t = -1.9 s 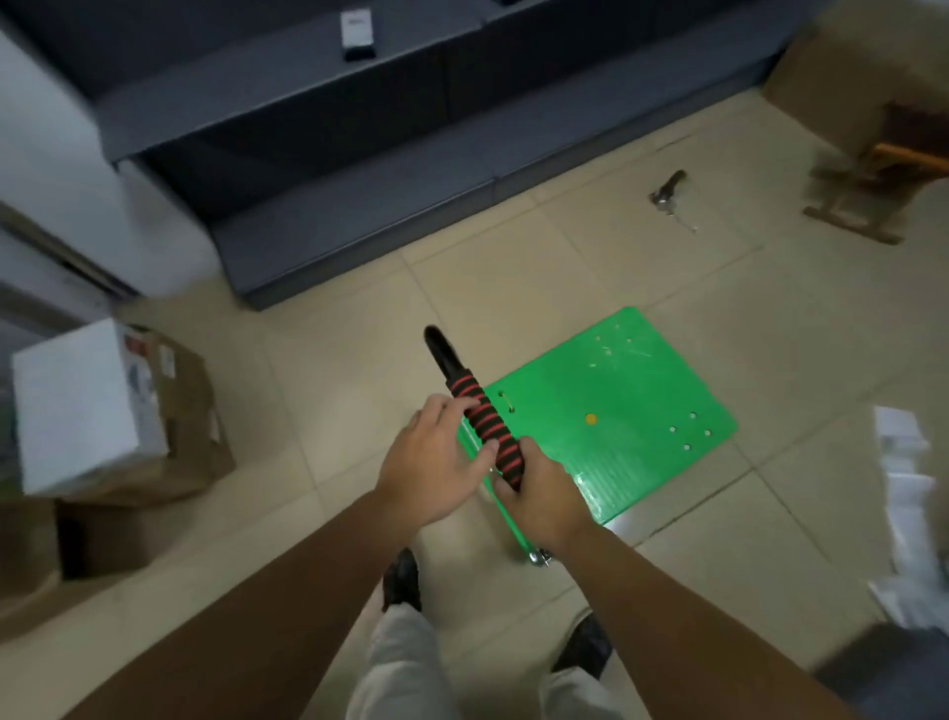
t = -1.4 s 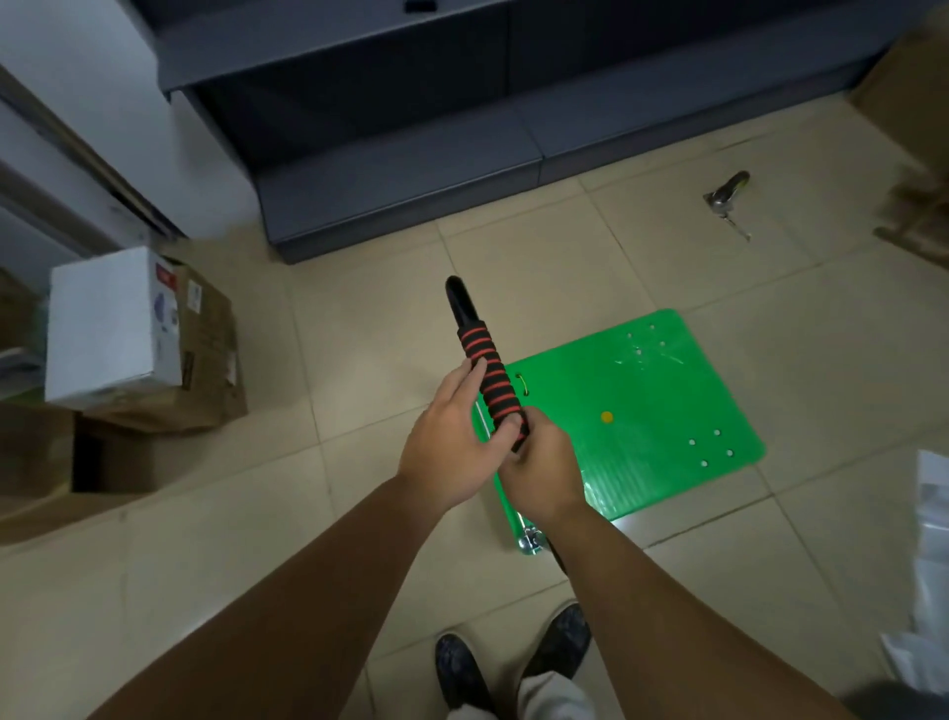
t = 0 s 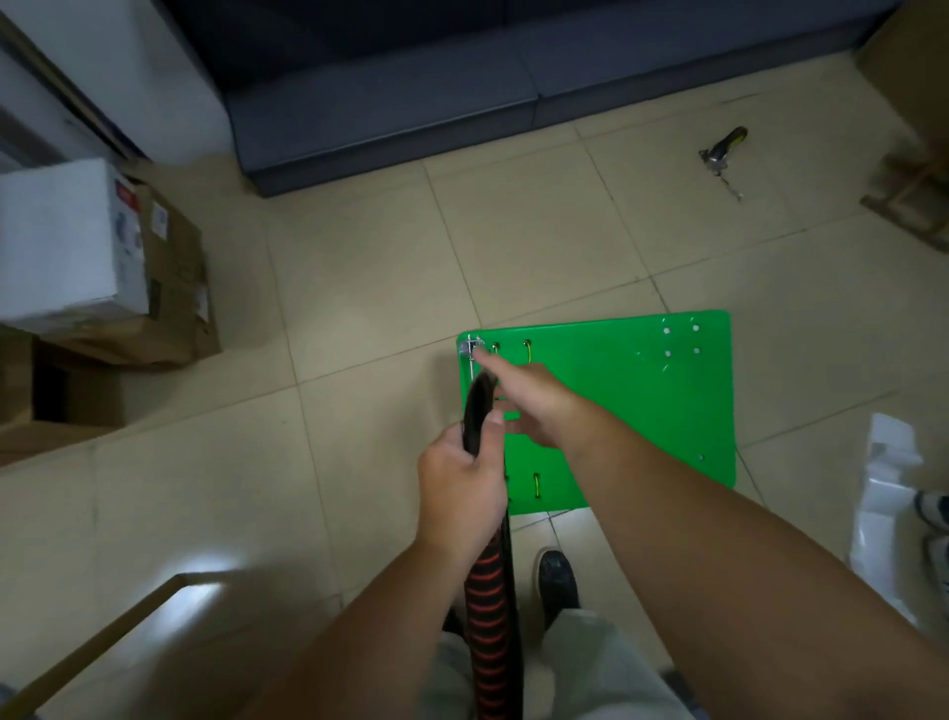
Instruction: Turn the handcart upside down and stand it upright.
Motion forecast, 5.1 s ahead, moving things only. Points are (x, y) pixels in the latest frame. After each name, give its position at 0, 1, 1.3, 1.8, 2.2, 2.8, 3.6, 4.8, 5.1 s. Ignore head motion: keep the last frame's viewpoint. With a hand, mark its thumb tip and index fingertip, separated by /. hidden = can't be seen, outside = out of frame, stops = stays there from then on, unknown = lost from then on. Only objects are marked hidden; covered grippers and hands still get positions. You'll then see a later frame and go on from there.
green handcart with black handle: (615, 393) (592, 424) (596, 411) (595, 415) (604, 378) (544, 321) (538, 340) (618, 320) (647, 326)
left hand: (496, 410)/(492, 456) (505, 360)/(488, 362) (466, 436)/(449, 396) (457, 445)/(447, 410) (452, 450)/(437, 406) (422, 405)/(404, 365) (516, 391)/(498, 359) (727, 330)/(688, 337) (731, 327)/(686, 339)
right hand: (470, 352)/(478, 382) (437, 473)/(453, 490) (542, 448)/(543, 428) (599, 380)/(595, 357) (613, 359)/(613, 344) (574, 302)/(578, 284) (578, 347)/(579, 327) (751, 338)/(735, 333) (746, 343)/(725, 342)

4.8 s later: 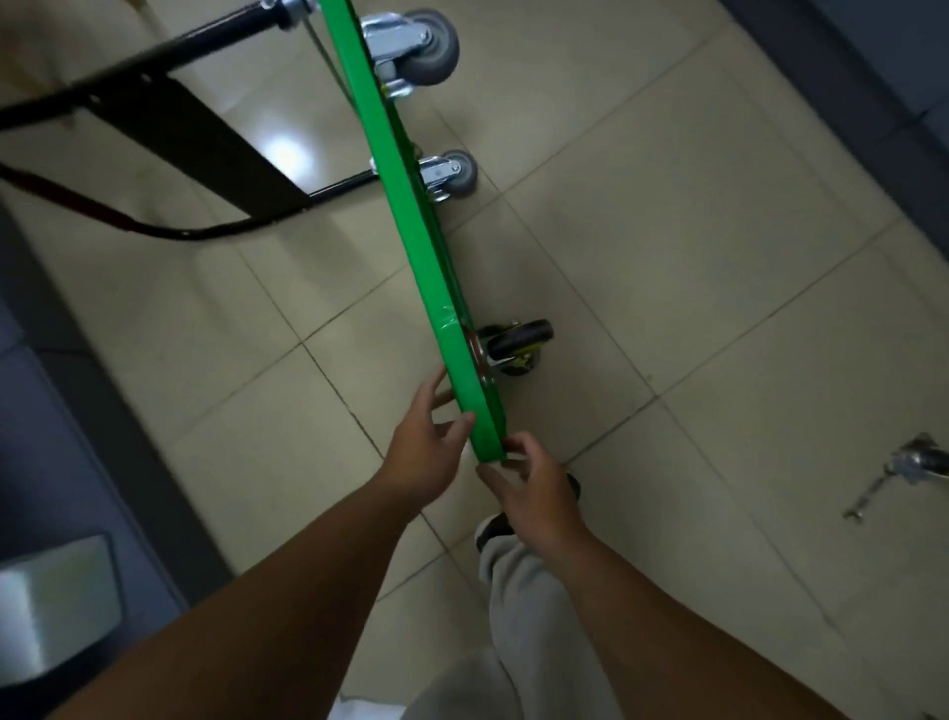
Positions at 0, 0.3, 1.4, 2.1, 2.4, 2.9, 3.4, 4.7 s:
green handcart with black handle: (415, 223) (424, 274) (624, 390) (805, 483) (865, 534) (924, 573) outside outside
left hand: (468, 415)/(445, 360) (486, 428)/(440, 358) (708, 526)/(632, 470) (906, 624)/(820, 568) outside/(881, 620) outside outside outside
right hand: (477, 464)/(490, 446) (484, 470)/(487, 444) (699, 547)/(676, 520) (899, 642)/(865, 624) (948, 699)/(906, 674) outside outside outside

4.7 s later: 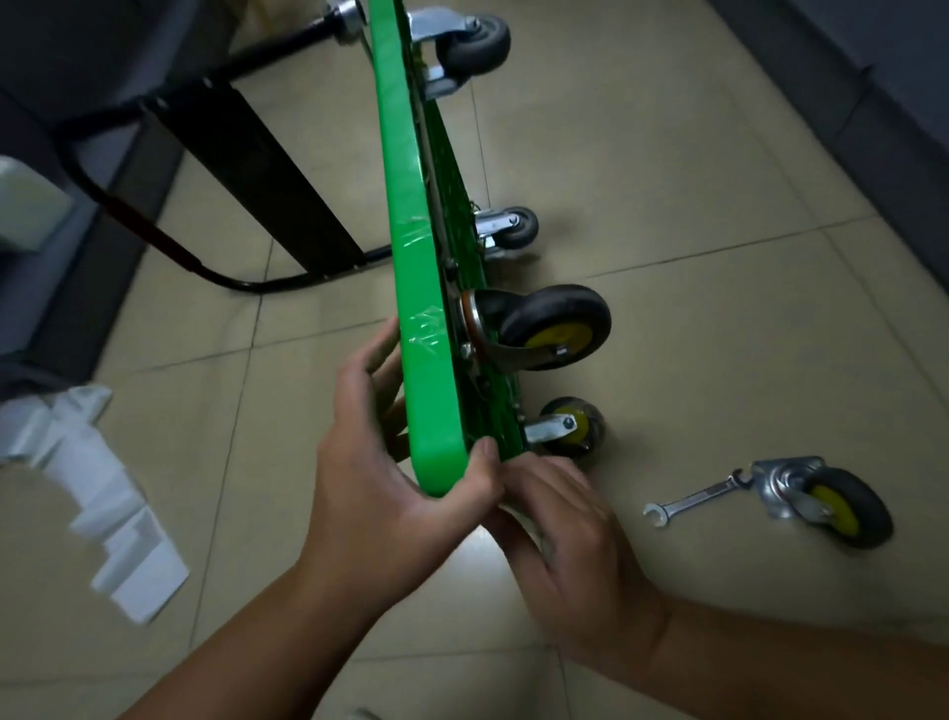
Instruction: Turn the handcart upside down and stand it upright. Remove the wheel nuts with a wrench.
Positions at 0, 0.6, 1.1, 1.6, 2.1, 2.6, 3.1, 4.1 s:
green handcart with black handle: (426, 252) (446, 250) (456, 293) (496, 299) (508, 334) (494, 329) (460, 343) (483, 399)
silver open-end wrench: (697, 499) (697, 499) (697, 499) (697, 499) (698, 541) (649, 501) (692, 502) (639, 659)
left hand: (494, 447)/(412, 322) (492, 484)/(427, 344) (500, 514)/(442, 368) (550, 517)/(476, 345) (562, 538)/(483, 354) (554, 517)/(462, 331) (574, 597)/(433, 367) (543, 498)/(459, 339)
right hand: (485, 498)/(477, 483) (490, 535)/(484, 526) (554, 559)/(527, 521) (667, 507)/(674, 467) (730, 577)/(709, 552) (657, 523)/(652, 505) (740, 524)/(691, 502) (626, 627)/(587, 652)

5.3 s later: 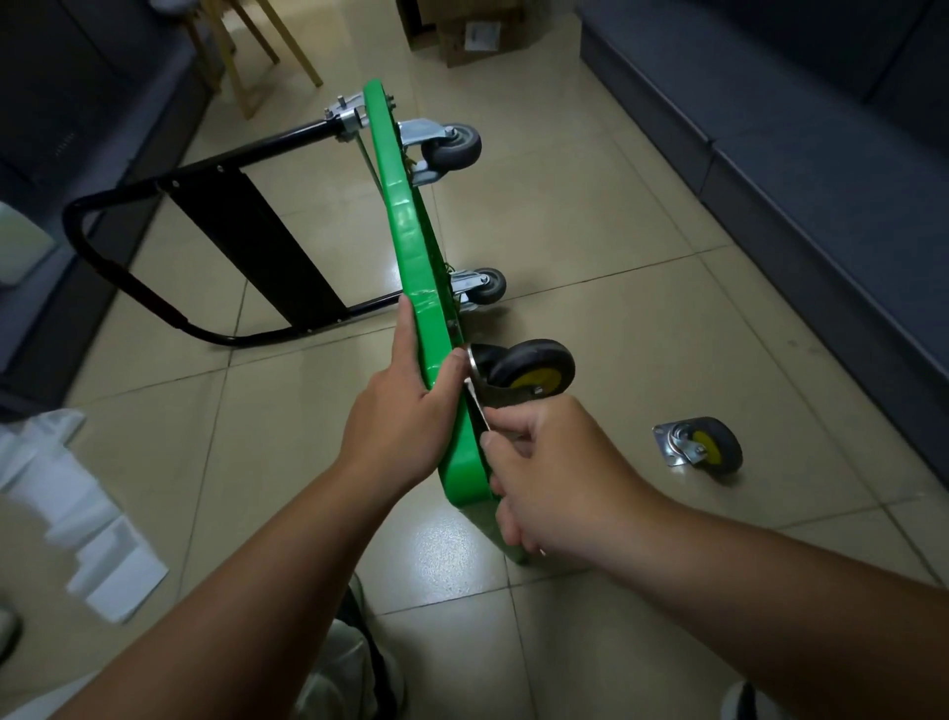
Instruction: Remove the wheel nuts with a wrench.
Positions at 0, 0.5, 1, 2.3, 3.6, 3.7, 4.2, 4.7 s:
green handcart with black handle: (426, 290) (429, 299) (435, 295) (432, 324) (429, 319) (430, 318) (428, 323) (428, 330)
silver open-end wrench: (483, 419) (487, 426) (490, 416) (501, 427) (499, 444) (499, 439) (559, 486) (533, 441)
left hand: (459, 345)/(405, 282) (470, 347)/(412, 282) (475, 346)/(418, 279) (441, 389)/(424, 326) stops
right hand: (489, 429)/(470, 427) (494, 446)/(474, 400) (496, 467)/(496, 403) (512, 413)/(490, 442) (508, 451)/(494, 404) (504, 443)/(493, 395) (547, 464)/(529, 436) (497, 416)/(499, 422)

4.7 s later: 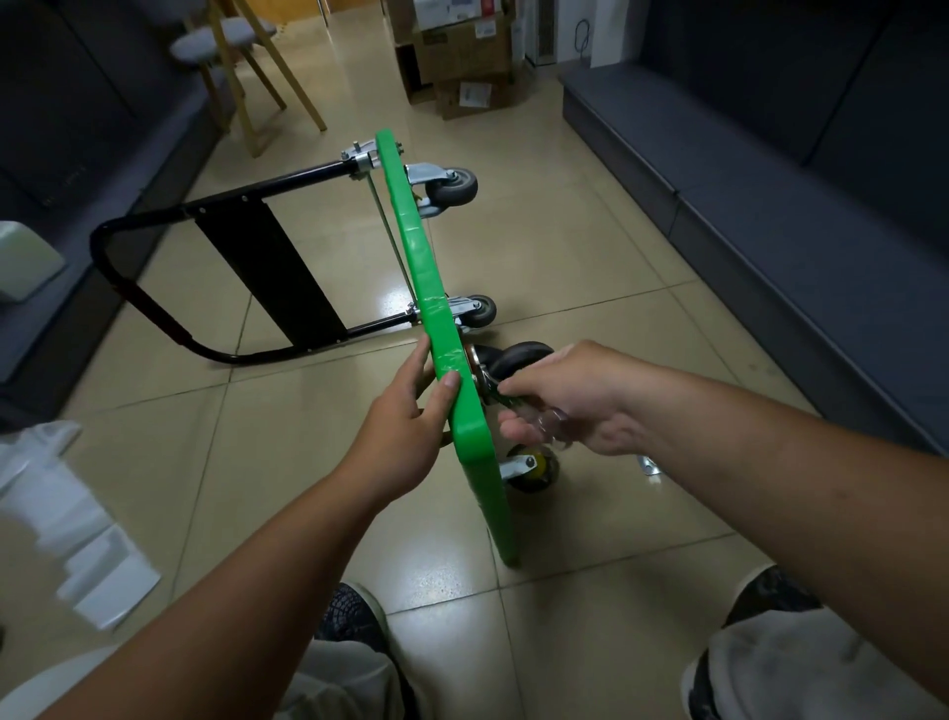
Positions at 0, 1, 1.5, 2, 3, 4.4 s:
silver open-end wrench: (526, 411) (507, 438) (495, 434) (545, 416) (511, 357) (513, 447)
right hand: (498, 393)/(498, 400) (494, 413)/(481, 411) (498, 440)/(486, 392) (536, 397)/(527, 387) (482, 357)/(485, 370) (493, 414)/(480, 399)

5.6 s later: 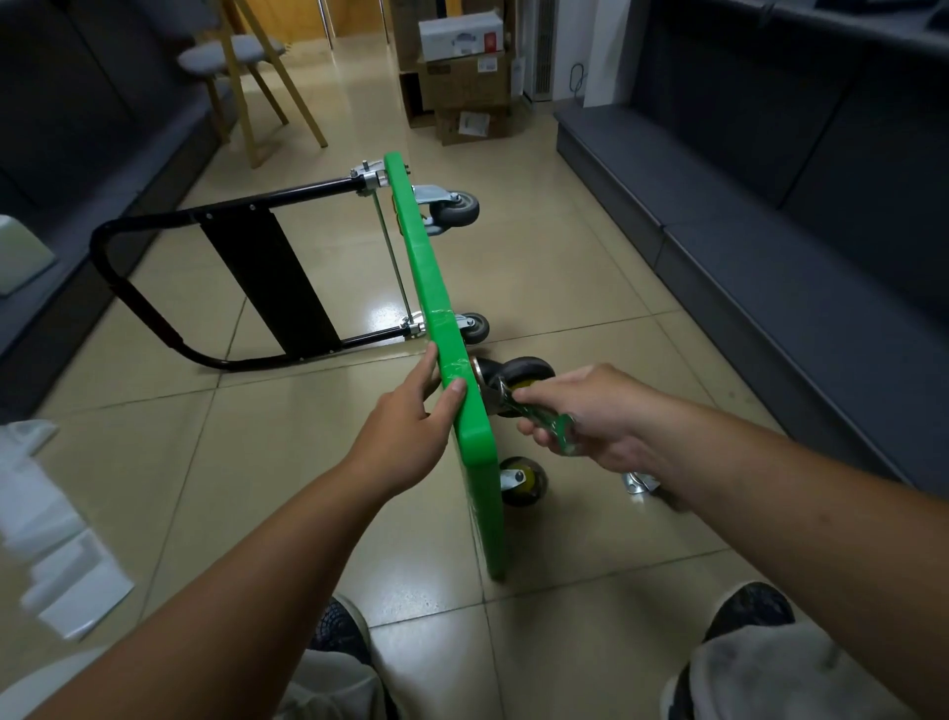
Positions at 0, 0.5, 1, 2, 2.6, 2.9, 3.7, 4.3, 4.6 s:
silver open-end wrench: (537, 414) (506, 377) (487, 335) (507, 455) (553, 487) (537, 394) (495, 353) (505, 449) (499, 454)
left hand: (473, 379)/(444, 326) (470, 380)/(445, 327) (474, 383)/(448, 327) (473, 376)/(442, 327) (473, 376)/(444, 323) (469, 376)/(440, 326) (462, 383)/(441, 328) (465, 381)/(440, 328) (454, 385)/(437, 332)
right hand: (512, 396)/(512, 405) (480, 374)/(481, 393) (469, 354)/(479, 370) (501, 447)/(492, 412) (535, 462)/(526, 447) (513, 381)/(516, 387) (470, 367)/(482, 379) (490, 418)/(478, 414) (490, 445)/(483, 414)

